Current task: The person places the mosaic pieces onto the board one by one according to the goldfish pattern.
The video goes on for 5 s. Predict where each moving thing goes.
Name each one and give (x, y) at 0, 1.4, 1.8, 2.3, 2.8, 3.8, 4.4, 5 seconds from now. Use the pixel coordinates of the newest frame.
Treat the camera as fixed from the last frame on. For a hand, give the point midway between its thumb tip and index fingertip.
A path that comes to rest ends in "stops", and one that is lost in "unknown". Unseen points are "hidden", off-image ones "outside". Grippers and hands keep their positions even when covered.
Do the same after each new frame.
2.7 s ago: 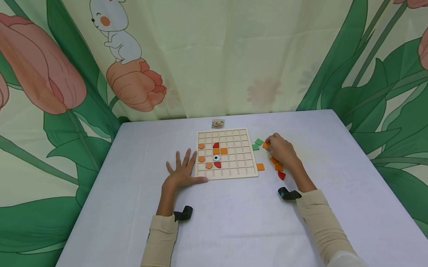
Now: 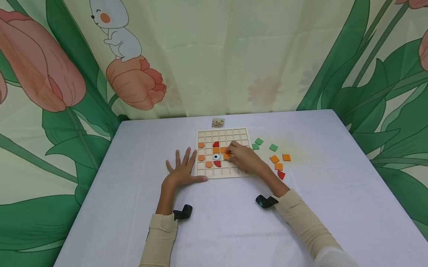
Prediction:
orange square tile: (260, 167) (260, 167) (260, 167) (260, 167) (260, 167) (260, 166) (261, 163) (259, 158)
right hand: (229, 157) (226, 158) (229, 156) (238, 154) (251, 158) (262, 168) (264, 165) (261, 160)

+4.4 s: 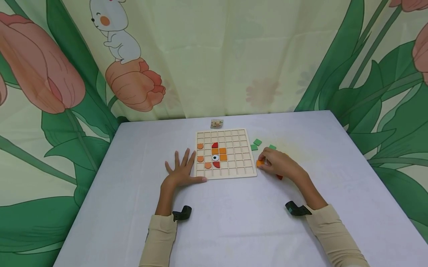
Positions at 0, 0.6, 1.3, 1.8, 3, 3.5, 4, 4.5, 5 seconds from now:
orange square tile: (259, 163) (257, 158) (239, 162) (230, 165) (224, 164) stops
right hand: (262, 165) (259, 160) (241, 165) (231, 167) (225, 166) (225, 166) (228, 164) (242, 162) (260, 160)

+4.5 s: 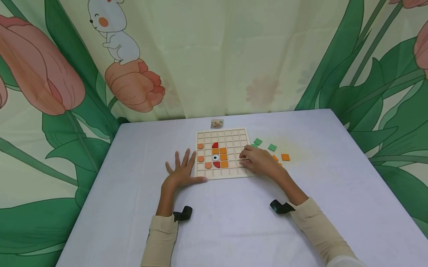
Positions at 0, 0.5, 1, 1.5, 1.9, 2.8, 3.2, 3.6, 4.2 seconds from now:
orange square tile: (275, 158) (275, 158) (275, 158) (274, 158) (273, 158) (261, 156) (252, 155) (244, 154) (236, 154)
right hand: (243, 162) (260, 160) (270, 162) (274, 160) (275, 159) (263, 157) (254, 156) (245, 156) (236, 156)

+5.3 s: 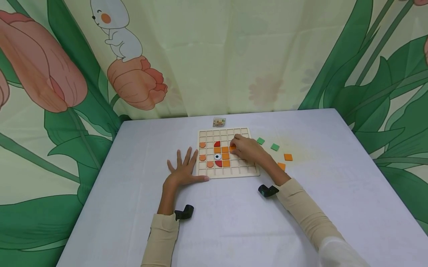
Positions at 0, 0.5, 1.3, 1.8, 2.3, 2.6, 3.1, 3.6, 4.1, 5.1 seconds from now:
right hand: (233, 150) (233, 150) (236, 150) (252, 150) (274, 151) (283, 153) (289, 157) stops

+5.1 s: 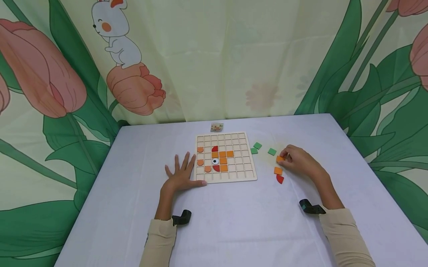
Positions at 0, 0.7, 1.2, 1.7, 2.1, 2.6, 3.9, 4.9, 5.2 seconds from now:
orange square tile: (280, 159) (270, 156) (254, 156) (238, 160) (233, 160) stops
right hand: (283, 162) (274, 159) (256, 159) (240, 162) (235, 162) (232, 161) (236, 159) (264, 164) (273, 168)

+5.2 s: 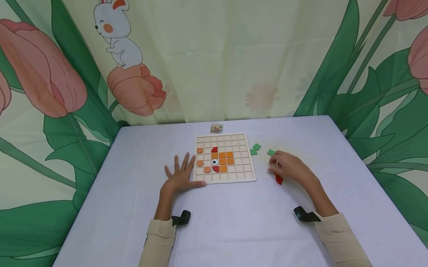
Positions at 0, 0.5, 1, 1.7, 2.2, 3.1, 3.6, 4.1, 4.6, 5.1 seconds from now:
orange square tile: hidden (277, 172) (277, 169) (273, 167) (262, 166) (239, 168) (233, 168) stops
right hand: (273, 169) (281, 173) (281, 172) (275, 170) (265, 169) (240, 170) (234, 170) (233, 169) (233, 169) (239, 165)

